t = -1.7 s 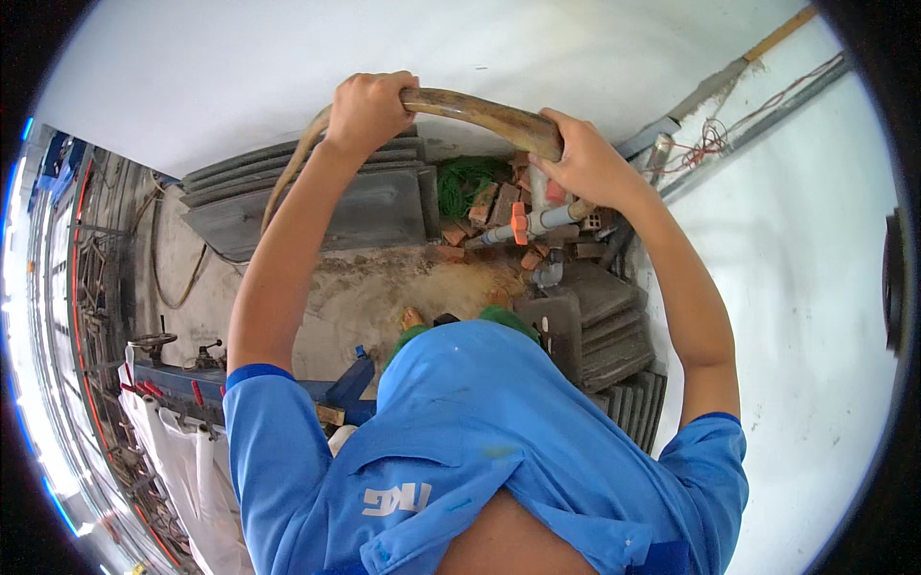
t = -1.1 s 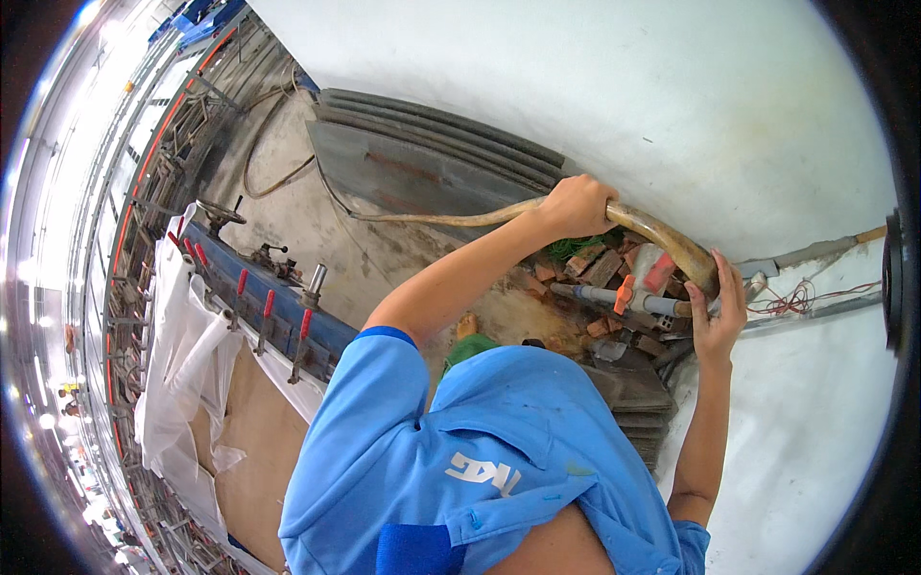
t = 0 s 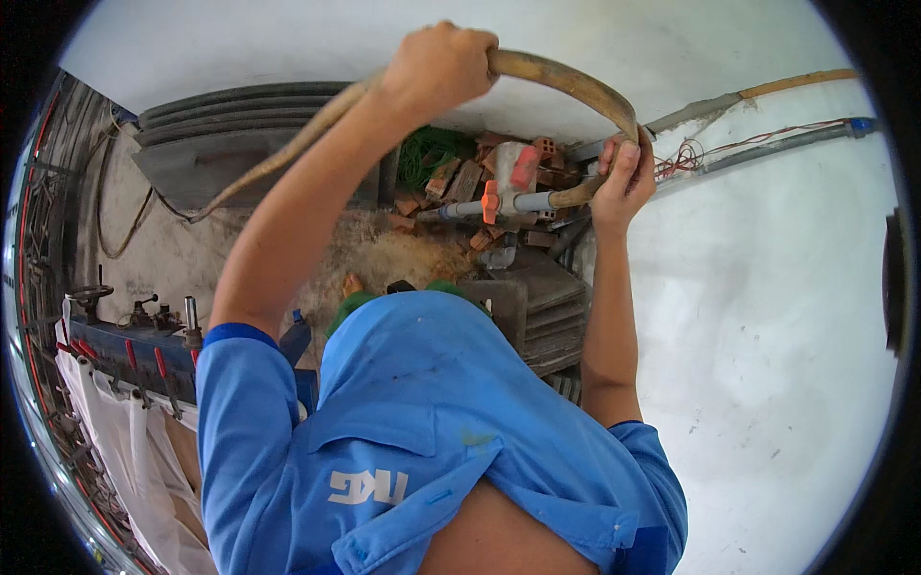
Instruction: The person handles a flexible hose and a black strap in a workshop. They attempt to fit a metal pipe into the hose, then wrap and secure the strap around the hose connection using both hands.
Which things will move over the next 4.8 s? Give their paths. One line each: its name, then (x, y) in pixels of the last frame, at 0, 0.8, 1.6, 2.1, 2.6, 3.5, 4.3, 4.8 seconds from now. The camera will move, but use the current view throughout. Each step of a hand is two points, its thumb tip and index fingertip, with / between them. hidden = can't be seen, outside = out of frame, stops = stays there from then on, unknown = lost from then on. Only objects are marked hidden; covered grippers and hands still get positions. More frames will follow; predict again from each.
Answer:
yellowish flexible hose: (540, 69) (575, 54) (483, 104) (417, 130) (448, 161) (447, 148) (450, 153) (417, 159)
left hand: (487, 68)/(481, 46) (526, 25)/(512, 24) (459, 132)/(432, 126) (411, 152)/(406, 135) (428, 191)/(395, 129) (744, 347)/(739, 302) (471, 408)/(453, 383) (361, 431)/(354, 435)
right hand: (630, 143)/(623, 121) (619, 136)/(634, 121) (589, 305)/(590, 303) (534, 318)/(542, 299) (566, 289)/(576, 270) (549, 206)/(556, 172) (566, 181)/(578, 163) (586, 140)/(589, 146)

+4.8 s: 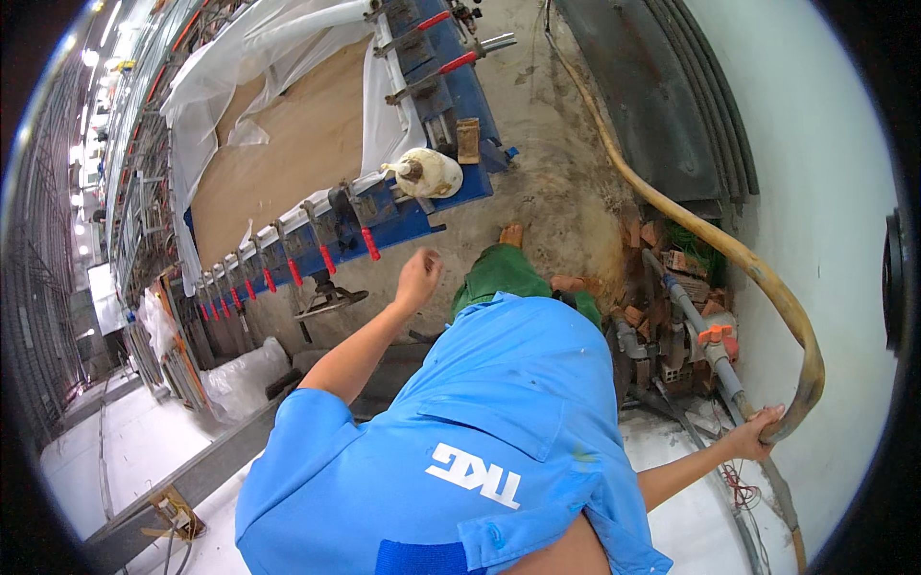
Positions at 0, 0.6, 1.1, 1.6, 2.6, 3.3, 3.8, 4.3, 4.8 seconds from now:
yellowish flexible hose: (734, 252) (748, 183) (710, 278) (710, 363) (642, 378) (591, 396) (554, 413) (568, 412) (584, 389)
short grey pipe piece: hidden hidden (661, 376) (682, 414) (654, 449) (604, 450) (575, 460) (589, 469) (612, 464)
left hand: (444, 259)/(435, 252) (418, 231)/(408, 231) (651, 341)/(684, 353) (672, 383)/(703, 403) (618, 406)/(640, 392) (580, 405)/(598, 393) (541, 407)/(562, 406) (558, 415)/(574, 407) (577, 398)/(591, 391)
right hand: (779, 405)/(772, 407) (769, 301)/(758, 322) (735, 221)/(715, 226) (689, 449)/(706, 394) (635, 451)/(672, 441) (585, 462)/(621, 445) (559, 476)/(587, 476) (581, 471)/(581, 466) (602, 465)/(616, 450)

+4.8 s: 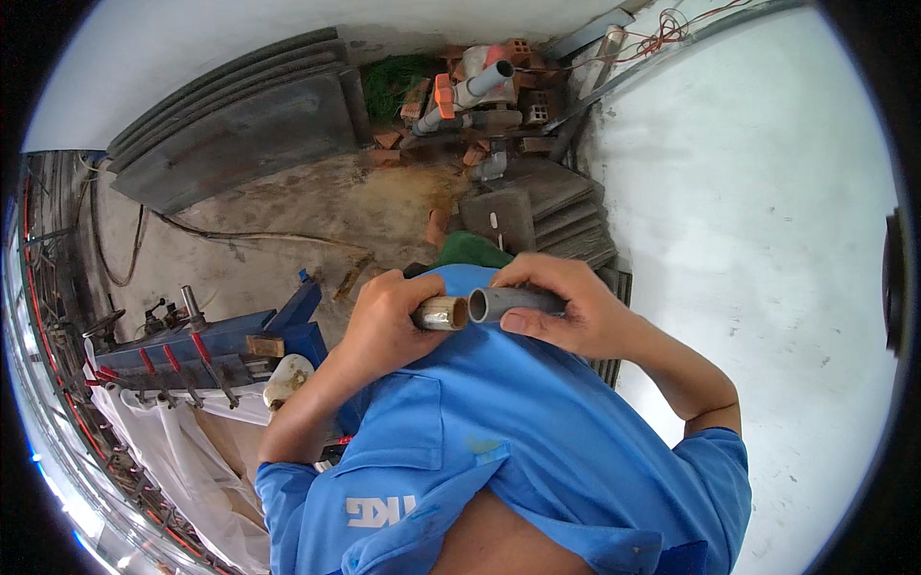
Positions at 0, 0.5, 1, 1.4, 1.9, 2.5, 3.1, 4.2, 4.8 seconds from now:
yellowish flexible hose: (436, 313) (429, 322) (407, 321) (339, 312) (411, 254) (417, 195) (412, 187) (407, 188) (435, 136)
short grey pipe piece: (512, 303) (499, 307) (444, 339) (441, 374) (547, 221) (562, 202) (558, 146) (573, 111) (564, 111)
left hand: (449, 318)/(436, 308) (454, 325)/(432, 317) (430, 330)/(412, 296) (375, 337)/(352, 290) (393, 280)/(369, 289) (394, 222)/(367, 224) (399, 204)/(359, 212) (395, 208)/(367, 222) (424, 156)/(385, 169)
right hand: (502, 325)/(497, 293) (498, 340)/(492, 284) (443, 345)/(404, 314) (409, 366)/(375, 331) (540, 247)/(546, 199) (551, 218)/(558, 184) (561, 159)/(542, 126) (568, 127)/(566, 94) (562, 125)/(560, 97)

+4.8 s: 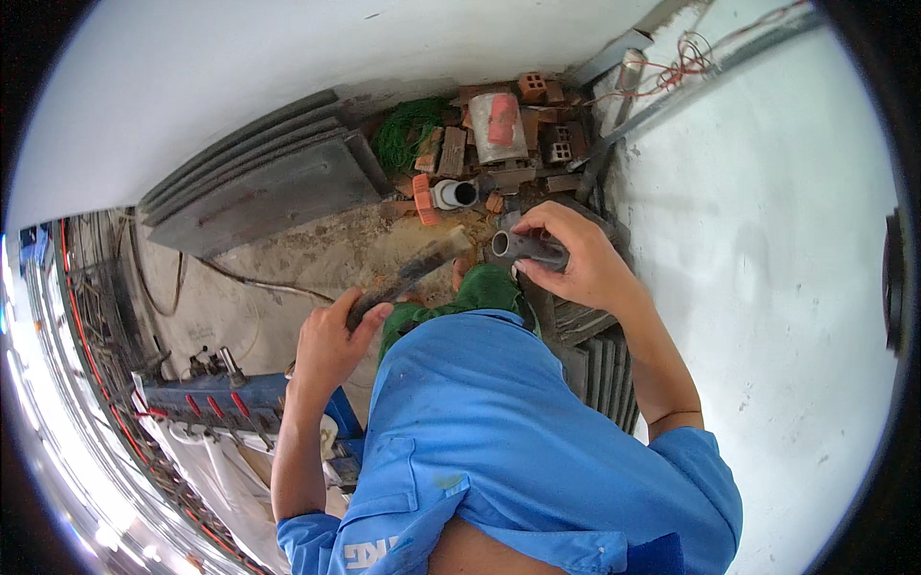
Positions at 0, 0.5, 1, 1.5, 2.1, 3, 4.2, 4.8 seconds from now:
yellowish flexible hose: (400, 276) (406, 263) (411, 210) (427, 175) (251, 187) (287, 247) (333, 275) (339, 248)
short grey pipe piece: (527, 249) (558, 274) (550, 264) (566, 274) (553, 227) (502, 201) (556, 193) (538, 219)
left hand: (385, 309)/(358, 311) (381, 295)/(357, 302) (394, 237)/(344, 240) (411, 197)/(351, 176) (444, 212)/(414, 185) (253, 265)/(229, 255) (311, 317)/(323, 246) (281, 317)/(283, 236)
right hand: (524, 266)/(523, 232) (551, 286)/(556, 255) (547, 277)/(550, 245) (560, 283)/(568, 259) (545, 239)/(557, 211) (469, 221)/(450, 178) (511, 195)/(499, 154) (505, 224)/(503, 176)

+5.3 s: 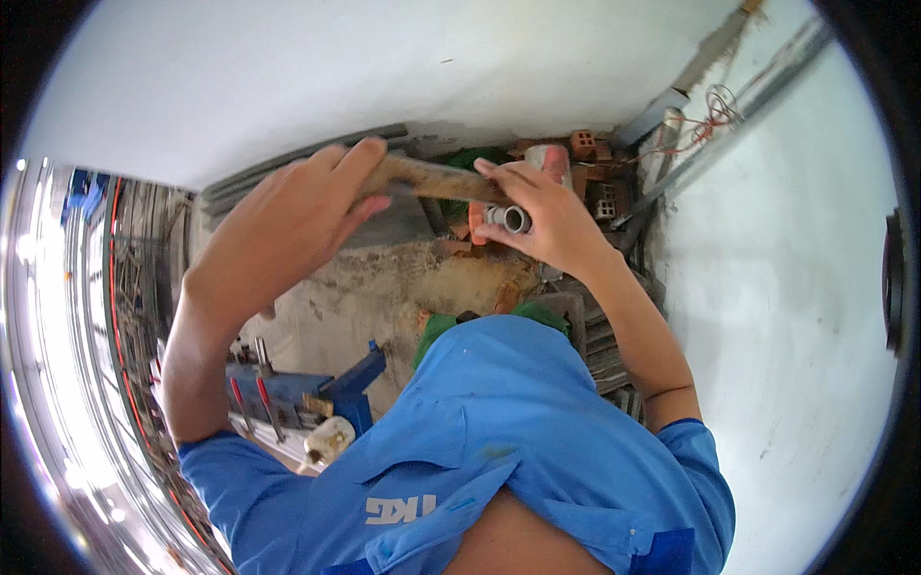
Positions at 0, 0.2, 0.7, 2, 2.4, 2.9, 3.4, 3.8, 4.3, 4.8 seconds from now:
yellowish flexible hose: (410, 175) (438, 165) (418, 192) (361, 248) (364, 250) (362, 253) (360, 253) (354, 233) stops
short grey pipe piece: (511, 218) (515, 205) (524, 206) (574, 285) (579, 285) (568, 292) (579, 283) (593, 274) (652, 334) (569, 402)
left hand: (383, 200)/(373, 151) (392, 197)/(380, 156) (388, 235)/(377, 194) (363, 274)/(326, 233) (354, 287)/(318, 259) (347, 287)/(322, 267) (342, 274)/(314, 255) (355, 281)/(317, 258) (307, 373)/(285, 356) (340, 407)/(326, 385)
right hand: (482, 233)/(483, 161) (481, 207)/(495, 174) (490, 214)/(491, 180) (550, 295)/(548, 268) (554, 298)/(551, 272) (542, 300)/(541, 276) (552, 291)/(549, 265) (565, 281)/(563, 256) (638, 307)/(641, 296) (546, 391)/(555, 383)

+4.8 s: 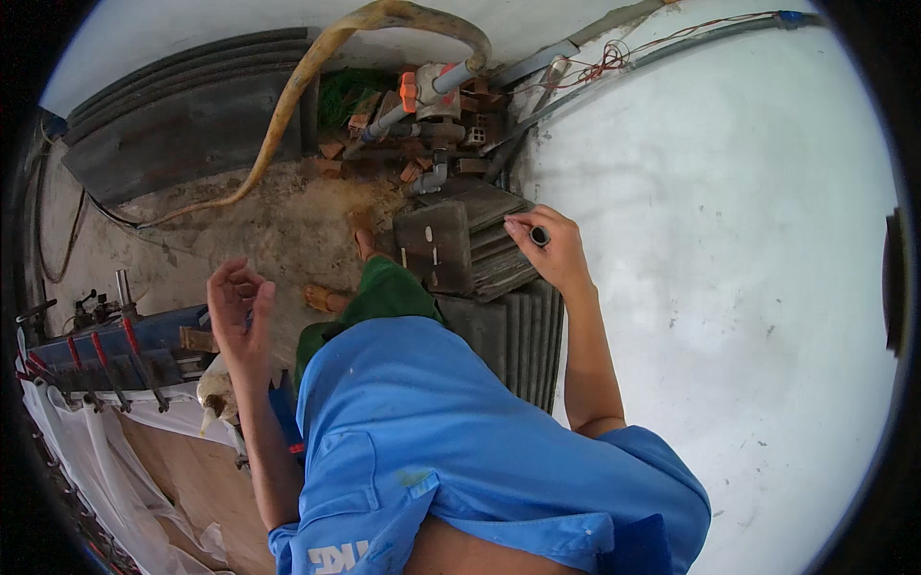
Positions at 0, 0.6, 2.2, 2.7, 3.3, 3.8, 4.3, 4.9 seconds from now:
short grey pipe piece: (537, 236) (556, 188) (447, 114) (266, 154) (229, 221) (231, 285) (227, 292) (246, 277)
left hand: (266, 283)/(241, 257) (254, 311)/(233, 291) (260, 308)/(231, 294) (256, 339)/(236, 334) (258, 301)/(235, 296) (267, 295)/(239, 288) (269, 296)/(248, 281) (295, 294)/(192, 298)
right hand: (512, 227)/(516, 222) (535, 160)/(538, 163) (415, 107)/(426, 113) (229, 171)/(251, 159) (203, 258)/(216, 242) (232, 350)/(201, 337) (223, 334)/(195, 307) (230, 295)/(229, 250)

